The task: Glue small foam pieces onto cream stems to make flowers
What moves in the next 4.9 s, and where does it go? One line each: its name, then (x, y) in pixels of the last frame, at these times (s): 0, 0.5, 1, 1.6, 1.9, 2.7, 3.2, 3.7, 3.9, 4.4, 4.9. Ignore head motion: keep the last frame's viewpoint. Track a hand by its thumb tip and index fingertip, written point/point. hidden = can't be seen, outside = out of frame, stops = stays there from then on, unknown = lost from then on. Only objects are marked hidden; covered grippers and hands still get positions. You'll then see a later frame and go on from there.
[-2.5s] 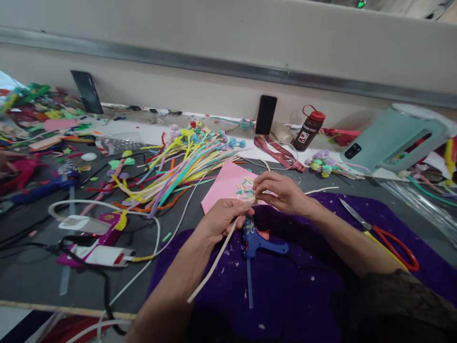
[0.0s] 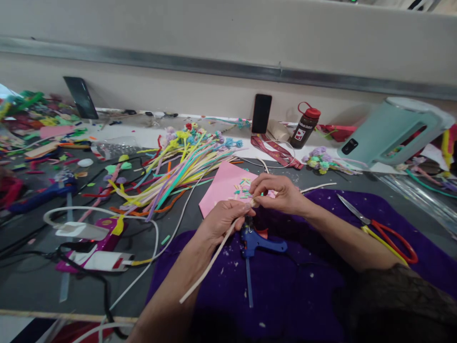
cream pipe-cleaner stem with flower bud: (220, 248) (219, 246) (221, 240) (222, 240) (223, 231) (247, 235) (239, 236) (232, 232) (229, 231) (223, 222) (221, 230)
left hand: (251, 206)/(255, 215) (252, 206)/(255, 215) (243, 196)/(248, 207) (244, 199)/(248, 207) (234, 190)/(242, 192) (243, 199)/(244, 202) (238, 196)/(239, 198) (235, 195)/(236, 197) (228, 193)/(227, 197) (225, 191)/(224, 197) (225, 191)/(226, 193)
right hand: (257, 200)/(257, 204) (257, 201)/(254, 204) (256, 198)/(247, 182) (251, 207)/(243, 189) (249, 201)/(248, 207) (239, 212)/(247, 216) (247, 203)/(252, 214) (261, 183)/(262, 191) (260, 184)/(261, 189) (238, 200)/(233, 201) (237, 188)/(235, 189)

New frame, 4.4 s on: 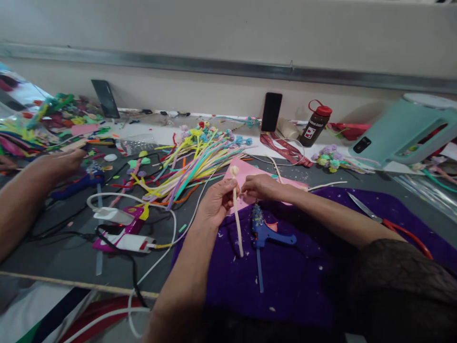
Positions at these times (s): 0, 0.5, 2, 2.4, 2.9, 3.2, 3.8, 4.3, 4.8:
cream pipe-cleaner stem with flower bud: (236, 212) (234, 218) (242, 219) (240, 222) (242, 222) (243, 219) (242, 211) (242, 214) (230, 213)
blue hot glue gun: (264, 232) (264, 232) (264, 232) (264, 232) (264, 232) (264, 232) (264, 232) (261, 232) (275, 215)
left hand: (239, 183)/(237, 188) (238, 183)/(239, 186) (245, 181)/(246, 191) (244, 182)/(245, 192) (248, 182)/(249, 192) (246, 183)/(247, 191) (250, 185)/(250, 188) (243, 183)/(243, 188) (244, 185)/(239, 186)
right hand: (248, 194)/(243, 194) (248, 181)/(246, 182) (249, 184)/(250, 189) (249, 184)/(250, 188) (253, 184)/(252, 188) (254, 184)/(249, 183) (251, 190)/(253, 193) (271, 242)/(269, 225) (282, 230)/(275, 220)

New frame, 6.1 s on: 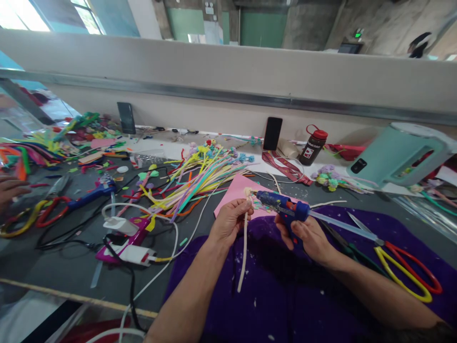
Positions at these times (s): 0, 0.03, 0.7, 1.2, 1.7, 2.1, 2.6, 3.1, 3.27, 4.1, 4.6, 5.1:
cream pipe-cleaner stem with flower bud: (246, 238) (246, 238) (245, 238) (244, 238) (244, 238) (244, 238) (244, 238) (237, 237) (241, 241) (245, 228) (262, 214) (264, 216)
blue hot glue gun: (284, 205) (284, 205) (284, 205) (283, 210) (283, 212) (283, 211) (286, 212) (262, 238) (266, 239) stops
left hand: (252, 203)/(249, 209) (252, 203)/(249, 209) (252, 202)/(251, 209) (251, 201)/(250, 208) (252, 203)/(250, 208) (252, 202)/(251, 208) (251, 202)/(249, 207) (246, 200)/(244, 204) (254, 203)/(252, 211) (260, 211)/(259, 217) (262, 216)/(261, 224) (263, 219)/(264, 227)
right hand: (290, 222)/(278, 227) (290, 222)/(278, 227) (289, 221)/(278, 228) (287, 224)/(278, 234) (287, 225)/(278, 237) (287, 225)/(277, 235) (290, 226)/(282, 235) (270, 247)/(266, 229) (266, 226)/(263, 219) (280, 203)/(279, 206) (276, 213)/(277, 214) (276, 215)/(277, 216)

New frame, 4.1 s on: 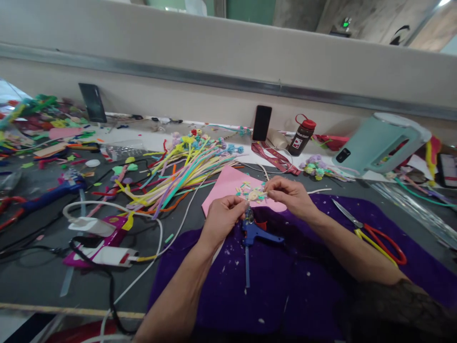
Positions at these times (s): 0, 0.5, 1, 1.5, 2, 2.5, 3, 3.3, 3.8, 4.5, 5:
cream pipe-cleaner stem with flower bud: (233, 221) (251, 206) (253, 208) (254, 209) (254, 209) (235, 229) (236, 224) (236, 224) (233, 225) (233, 226) (235, 217)
left hand: (249, 203)/(248, 209) (251, 208)/(251, 216) (253, 211)/(254, 218) (254, 212)/(255, 220) (255, 211)/(256, 219) (254, 206)/(253, 212) (246, 198)/(247, 202) (249, 201)/(247, 204) (252, 203)/(249, 203) (252, 203)/(249, 204) (235, 195)/(238, 195)
right hand: (269, 194)/(268, 197) (266, 204)/(266, 205) (265, 206)/(266, 207) (266, 207)/(267, 208) (266, 206)/(267, 208) (269, 202)/(264, 194) (261, 208)/(256, 204) (260, 201)/(258, 199) (262, 200)/(261, 201) (262, 199)/(262, 203) (239, 205)/(236, 206)

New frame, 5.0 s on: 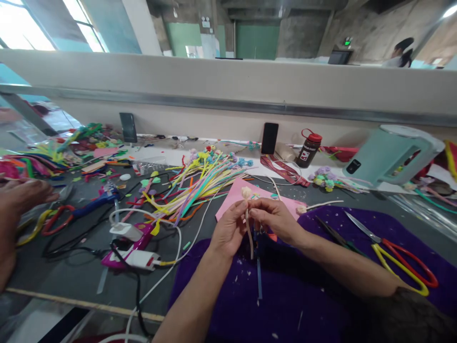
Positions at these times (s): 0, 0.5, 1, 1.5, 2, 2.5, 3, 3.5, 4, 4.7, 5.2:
cream pipe-cleaner stem with flower bud: (248, 224) (255, 235) (256, 236) (255, 235) (255, 235) (255, 236) (255, 238) (254, 234) (261, 234) (262, 243) (260, 246)
left hand: (247, 204)/(250, 204) (250, 205)/(255, 203) (250, 204)/(255, 204) (254, 207)/(255, 208) (261, 212)/(264, 215) (262, 212)/(264, 216) (263, 214)/(265, 219) (249, 206)/(253, 206) (254, 207)/(260, 205) (258, 209)/(258, 210) (256, 208)/(260, 209)
right hand: (252, 213)/(248, 214) (249, 215)/(251, 222) (250, 216)/(251, 223) (264, 209)/(263, 210) (268, 204)/(266, 201) (267, 205)/(267, 204) (266, 206)/(267, 207) (259, 215)/(259, 224) (258, 220)/(261, 227) (259, 216)/(266, 227) (255, 219)/(261, 228)

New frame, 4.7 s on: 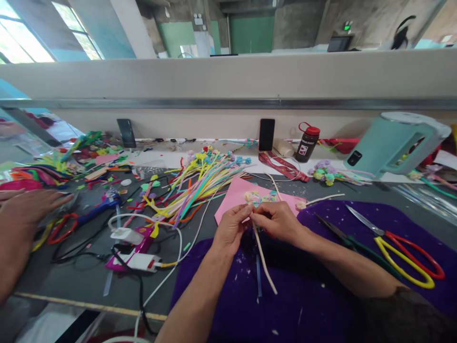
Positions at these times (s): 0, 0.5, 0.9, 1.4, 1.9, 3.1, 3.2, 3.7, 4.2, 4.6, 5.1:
cream pipe-cleaner stem with flower bud: (258, 242) (255, 245) (255, 244) (228, 230) (225, 226) (227, 228) (226, 227) (232, 228) (232, 229) stops
left hand: (253, 208)/(254, 209) (251, 207)/(255, 208) (251, 207)/(251, 208) (231, 202)/(233, 201) (231, 199)/(232, 203) (236, 200)/(235, 205) (235, 200)/(235, 205) (240, 201)/(240, 205) (239, 200)/(239, 207) (239, 199)/(239, 205) (238, 201)/(237, 204)
right hand: (254, 215)/(262, 226) (250, 219)/(257, 227) (250, 219)/(258, 228) (269, 193)/(270, 197) (265, 184)/(265, 189) (250, 199)/(250, 199) (250, 199)/(250, 199) (251, 203)/(250, 206) (246, 201)/(244, 201) (248, 198)/(244, 193) (245, 197)/(244, 195)

